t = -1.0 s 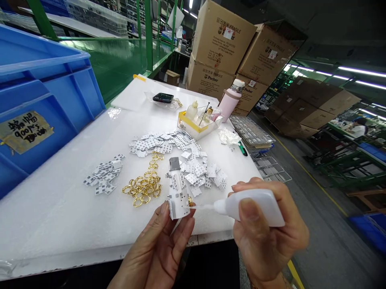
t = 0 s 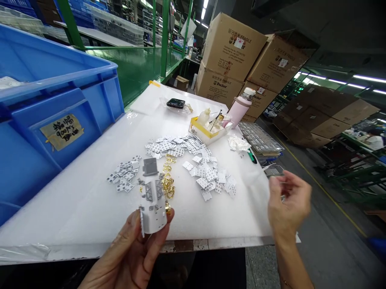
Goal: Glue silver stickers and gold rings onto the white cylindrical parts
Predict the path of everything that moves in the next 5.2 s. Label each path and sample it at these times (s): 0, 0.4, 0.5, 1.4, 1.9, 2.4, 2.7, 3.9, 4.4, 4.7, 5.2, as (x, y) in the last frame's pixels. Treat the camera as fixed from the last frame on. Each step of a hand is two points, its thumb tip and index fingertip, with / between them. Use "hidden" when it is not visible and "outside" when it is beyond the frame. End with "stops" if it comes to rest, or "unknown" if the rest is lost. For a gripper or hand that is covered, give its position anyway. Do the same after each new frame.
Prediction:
white cylindrical part with grey top: (153, 197) (109, 196) (110, 198) (155, 178) (159, 179) (163, 178) (163, 178) (177, 183) (184, 194) (188, 198) (189, 200)
small silver patterned sticker: hidden hidden hidden (163, 191) (165, 191) (168, 191) (167, 194) (169, 201) (168, 211) (171, 212) (175, 207)
left hand: (135, 221)/(137, 200) (94, 218)/(103, 196) (94, 222)/(102, 199) (149, 200)/(148, 182) (155, 200)/(153, 185) (157, 200)/(156, 184) (157, 199)/(157, 185) (166, 197)/(166, 196) (182, 216)/(170, 198) (188, 214)/(177, 202) (182, 215)/(172, 205)
right hand: (270, 179)/(281, 172) (145, 164)/(143, 166) (137, 164)/(137, 167) (174, 195)/(163, 194) (177, 199)/(167, 195) (179, 198)/(170, 194) (180, 199)/(169, 195) (174, 206)/(174, 194) (188, 217)/(180, 201) (199, 197)/(190, 194) (197, 193)/(192, 197)

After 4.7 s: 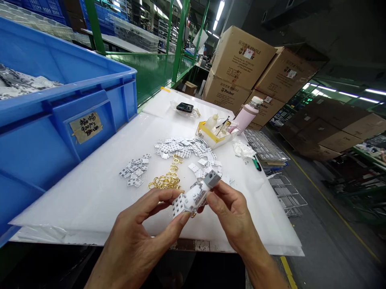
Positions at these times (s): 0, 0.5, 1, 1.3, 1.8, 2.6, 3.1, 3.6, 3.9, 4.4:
white cylindrical part with grey top: (196, 195) (196, 198) (198, 200) (198, 203) (199, 205) (202, 210) (205, 218) (207, 221) (206, 225) (206, 207)
small silver patterned sticker: (180, 206) (183, 203) (184, 206) (187, 208) (188, 209) (183, 207) (186, 211) (188, 215) (186, 218) (193, 208)
left hand: (195, 210)/(186, 197) (189, 210)/(180, 201) (190, 210)/(186, 206) (189, 215)/(186, 211) (178, 217)/(183, 212) (183, 224)/(177, 193) (183, 231)/(185, 204) (183, 237)/(183, 209) (181, 238)/(182, 211) (179, 230)/(180, 205)
right hand: (207, 195)/(198, 192) (204, 191)/(198, 196) (204, 194)/(197, 198) (205, 200)/(199, 199) (205, 199)/(198, 202) (204, 221)/(206, 198) (207, 231)/(209, 205) (208, 234)/(213, 214) (207, 241)/(212, 224) (215, 203)/(210, 196)

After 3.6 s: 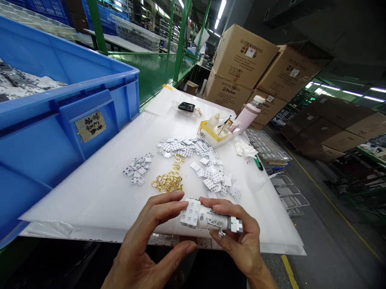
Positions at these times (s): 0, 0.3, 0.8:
white cylindrical part with grey top: (209, 218) (208, 223) (208, 205)
small silver patterned sticker: (191, 213) (188, 216) (195, 206)
right hand: (211, 231)/(215, 212) (210, 238)/(214, 221) (217, 201)/(212, 195)

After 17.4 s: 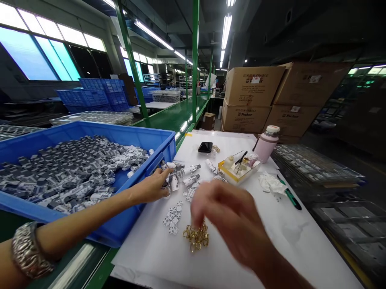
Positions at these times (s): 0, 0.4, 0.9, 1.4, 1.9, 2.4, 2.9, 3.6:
left hand: (171, 188)/(173, 176) (171, 200)/(163, 179) (160, 188)/(158, 183) (161, 184)/(159, 181) (167, 184)/(163, 175) (171, 180)/(169, 169) (168, 180)/(167, 173) (167, 171)/(168, 167)
right hand: (198, 195)/(192, 211) (160, 165)/(165, 160) (164, 165)/(169, 161) (170, 167)/(174, 163) (167, 173)/(171, 170) (172, 177)/(176, 175) (179, 163)/(180, 161) (168, 164)/(169, 164)

